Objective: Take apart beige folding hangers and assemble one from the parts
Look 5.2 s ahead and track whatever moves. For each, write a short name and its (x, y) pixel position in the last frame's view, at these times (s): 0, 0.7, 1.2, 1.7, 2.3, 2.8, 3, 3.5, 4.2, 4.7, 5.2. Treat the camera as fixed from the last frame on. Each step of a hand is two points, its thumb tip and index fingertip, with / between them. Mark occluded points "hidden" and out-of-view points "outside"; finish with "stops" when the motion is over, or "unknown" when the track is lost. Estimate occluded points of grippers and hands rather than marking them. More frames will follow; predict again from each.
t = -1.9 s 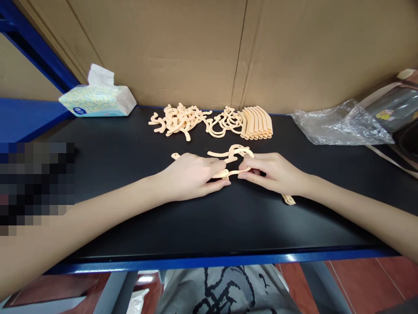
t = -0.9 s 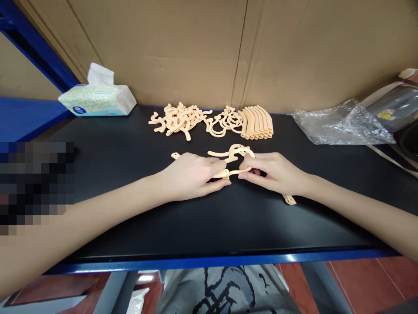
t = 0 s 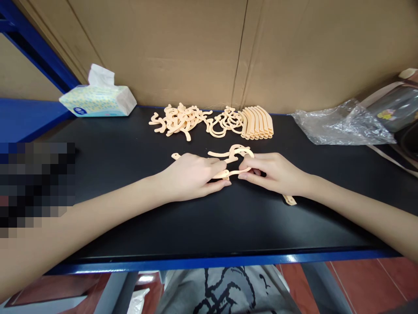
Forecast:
beige curved hanger hook piece: (247, 166) (247, 166) (247, 166) (250, 166) (255, 168) (256, 168) (254, 168) (251, 168) stops
right hand: (242, 176)/(244, 178) (242, 176)/(244, 178) (242, 177)/(244, 178) (244, 175)/(244, 176) (248, 174)/(255, 178) (248, 175)/(256, 179) (246, 175)/(254, 178) (244, 177)/(250, 178) stops

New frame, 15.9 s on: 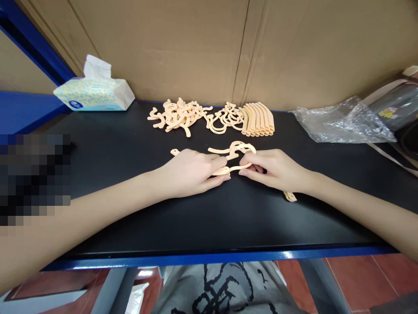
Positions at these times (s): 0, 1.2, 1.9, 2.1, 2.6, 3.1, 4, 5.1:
beige hanger arm: (214, 172) (215, 171) (215, 172) (215, 172) (215, 169) (214, 168) (216, 170) (222, 177)
left hand: (227, 177)/(214, 175) (227, 177)/(215, 174) (227, 177)/(214, 174) (227, 177)/(214, 174) (231, 176)/(218, 174) (228, 172)/(218, 171) (232, 176)/(222, 174) (235, 182)/(224, 175)
right hand: (243, 172)/(245, 174) (243, 173)/(245, 174) (243, 173)/(245, 173) (243, 172)/(245, 173) (246, 172)/(256, 175) (245, 169)/(257, 173) (243, 171)/(255, 174) (241, 171)/(239, 174)

